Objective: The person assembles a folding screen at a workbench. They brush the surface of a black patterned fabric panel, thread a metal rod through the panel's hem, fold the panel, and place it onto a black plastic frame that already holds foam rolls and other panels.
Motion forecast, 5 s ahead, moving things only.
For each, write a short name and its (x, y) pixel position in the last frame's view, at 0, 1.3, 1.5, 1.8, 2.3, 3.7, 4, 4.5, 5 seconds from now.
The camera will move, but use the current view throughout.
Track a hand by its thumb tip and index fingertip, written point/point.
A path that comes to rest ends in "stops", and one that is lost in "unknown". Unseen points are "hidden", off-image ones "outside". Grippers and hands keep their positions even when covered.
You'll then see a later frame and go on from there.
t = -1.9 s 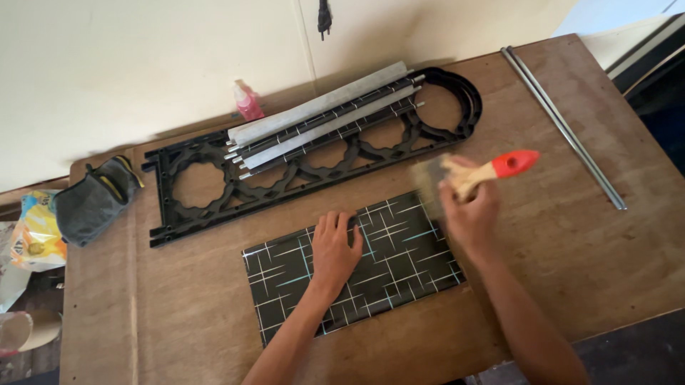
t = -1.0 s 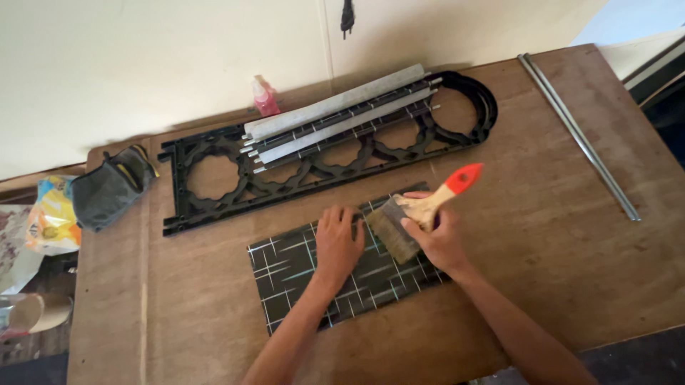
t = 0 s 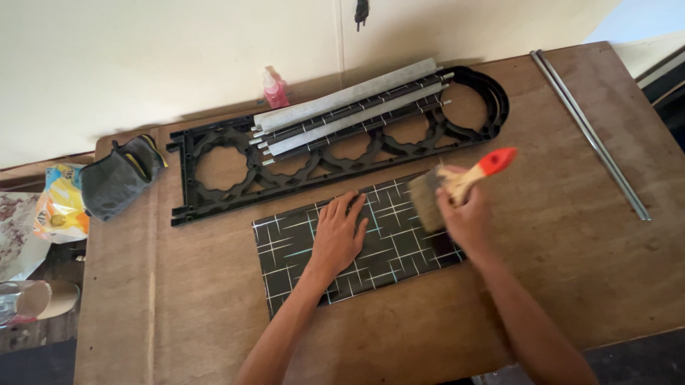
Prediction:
wooden paintbrush with red handle tip: (457, 187) (426, 202) (421, 235) (429, 202) (406, 235) (413, 201) (403, 237) (442, 210) (485, 194)
right hand: (439, 193)/(448, 173) (418, 222)/(414, 196) (428, 260)/(409, 227) (423, 225)/(421, 199) (409, 259)/(399, 220) (402, 215)/(409, 190) (394, 256)/(395, 230) (426, 221)/(421, 197) (464, 193)/(465, 171)

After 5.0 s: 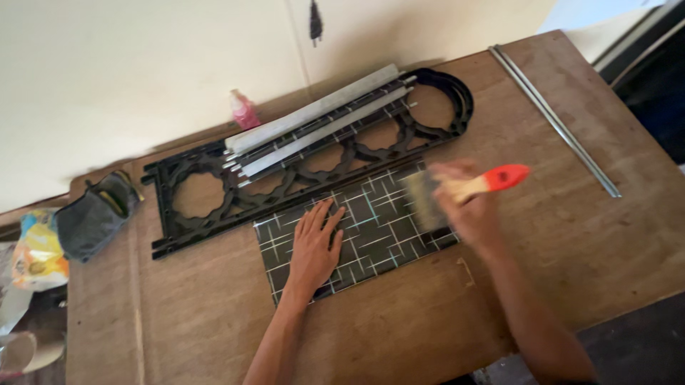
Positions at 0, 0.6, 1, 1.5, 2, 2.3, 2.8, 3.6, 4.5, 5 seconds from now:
wooden paintbrush with red handle tip: (458, 190) (484, 177) (420, 213) (428, 195) (464, 169) (446, 172) (438, 210) (389, 214) (390, 226) (432, 188)
black fabric panel with white line pattern: (354, 230) (354, 230) (354, 230) (354, 230) (354, 230) (354, 230) (354, 230) (354, 230) (349, 244) (343, 250)
left hand: (341, 231)/(341, 207) (340, 232)/(341, 209) (340, 231)/(342, 208) (346, 233)/(340, 208) (352, 234)/(340, 206) (352, 235)/(340, 207) (352, 235)/(340, 207) (331, 230)/(341, 208) (324, 235)/(334, 218) (334, 230)/(338, 214)
right hand: (439, 192)/(436, 170) (461, 181)/(460, 158) (407, 224)/(407, 199) (415, 208)/(417, 184) (449, 175)/(460, 157) (437, 179)/(443, 162) (433, 229)/(424, 208) (379, 226)/(378, 209) (383, 240)/(382, 220) (417, 188)/(428, 176)

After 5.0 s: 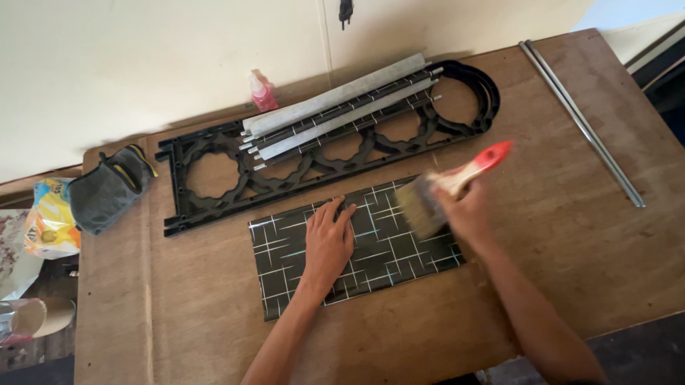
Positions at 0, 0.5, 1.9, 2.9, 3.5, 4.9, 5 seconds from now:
wooden paintbrush with red handle tip: (449, 186) (417, 199) (465, 176) (471, 171) (466, 172) (366, 196) (342, 199)
thin silver metal rod: (579, 124) (579, 124) (579, 124) (531, 131) (524, 143) (467, 139) (440, 153)
thin silver metal rod: (585, 123) (585, 123) (585, 123) (536, 130) (528, 143) (511, 138) (511, 138)
left hand: (346, 223)/(352, 207) (347, 226)/(351, 206) (471, 199)/(459, 186) (476, 193)/(461, 181) (470, 195)/(456, 185) (380, 213)/(368, 202) (358, 214)/(350, 208)
right hand: (434, 186)/(445, 174) (400, 202)/(409, 186) (509, 154)/(508, 141) (549, 137)/(561, 135) (514, 142)/(524, 140) (469, 151)/(473, 144) (443, 160)/(446, 155)

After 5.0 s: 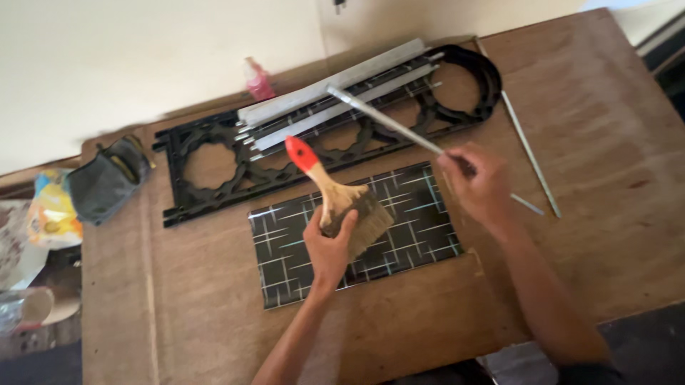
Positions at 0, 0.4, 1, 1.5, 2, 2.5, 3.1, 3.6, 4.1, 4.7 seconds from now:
wooden paintbrush with red handle tip: (336, 197) (294, 215) (284, 215) (304, 216) (323, 226) (292, 226) (277, 225) (259, 215) (321, 221) (320, 223)
thin silver metal rod: (437, 150) (377, 187) (386, 201) (381, 205) (381, 207) (387, 203) (385, 202) (392, 199) (378, 210) (386, 208)
left hand: (353, 212)/(345, 206) (325, 222)/(306, 209) (310, 215)/(296, 211) (333, 209)/(317, 194) (350, 223)/(335, 203) (325, 212)/(302, 197) (307, 209)/(286, 200) (283, 201)/(262, 191) (346, 220)/(331, 202) (347, 221)/(331, 203)
right hand: (440, 156)/(444, 150) (377, 187)/(379, 180) (372, 203)/(374, 196) (369, 207)/(370, 198) (372, 209)/(371, 199) (375, 205)/(376, 198) (373, 203)/(373, 195) (378, 201)/(380, 193) (371, 210)/(370, 202) (371, 209)/(373, 203)

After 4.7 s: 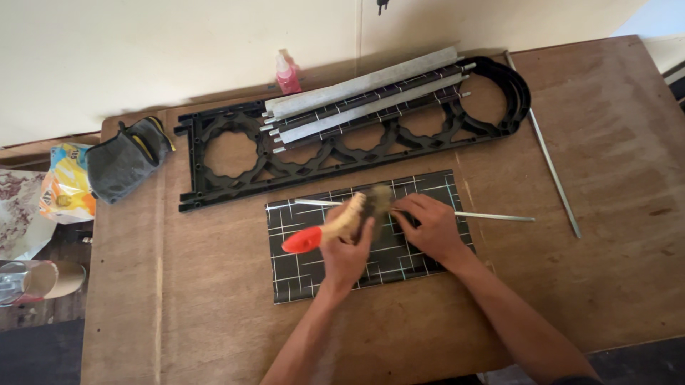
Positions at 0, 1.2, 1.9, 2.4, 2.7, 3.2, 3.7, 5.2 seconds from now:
wooden paintbrush with red handle tip: (342, 221) (346, 224) (334, 217) (325, 221) (303, 210) (337, 220) (288, 215) (285, 221)
left hand: (370, 221)/(356, 202) (371, 222)/(357, 204) (363, 217)/(352, 199) (355, 219)/(339, 200) (334, 204)/(320, 192) (364, 220)/(350, 202) (322, 203)/(304, 194) (314, 206)/(294, 196)

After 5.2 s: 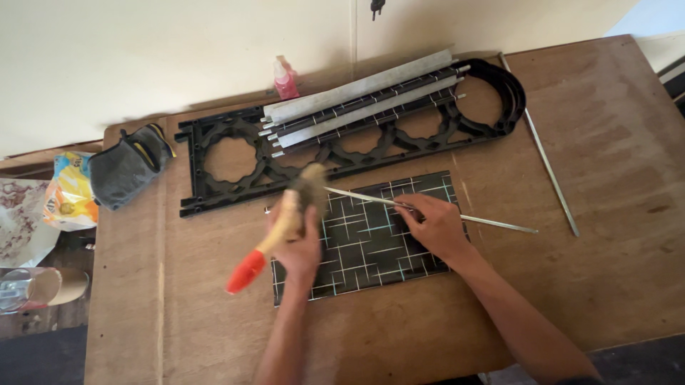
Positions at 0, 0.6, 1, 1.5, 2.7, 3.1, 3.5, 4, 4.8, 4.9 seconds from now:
wooden paintbrush with red handle tip: (285, 222) (276, 213) (329, 219) (316, 221) (263, 215) (316, 213) (280, 220) (279, 209) (279, 213) (292, 220)
left hand: (314, 208)/(294, 198) (307, 202)/(288, 195) (358, 217)/(343, 202) (349, 217)/(328, 201) (289, 201)/(265, 194) (342, 209)/(327, 196) (313, 206)/(290, 196) (305, 200)/(286, 190) (306, 204)/(287, 194) (323, 209)/(304, 198)

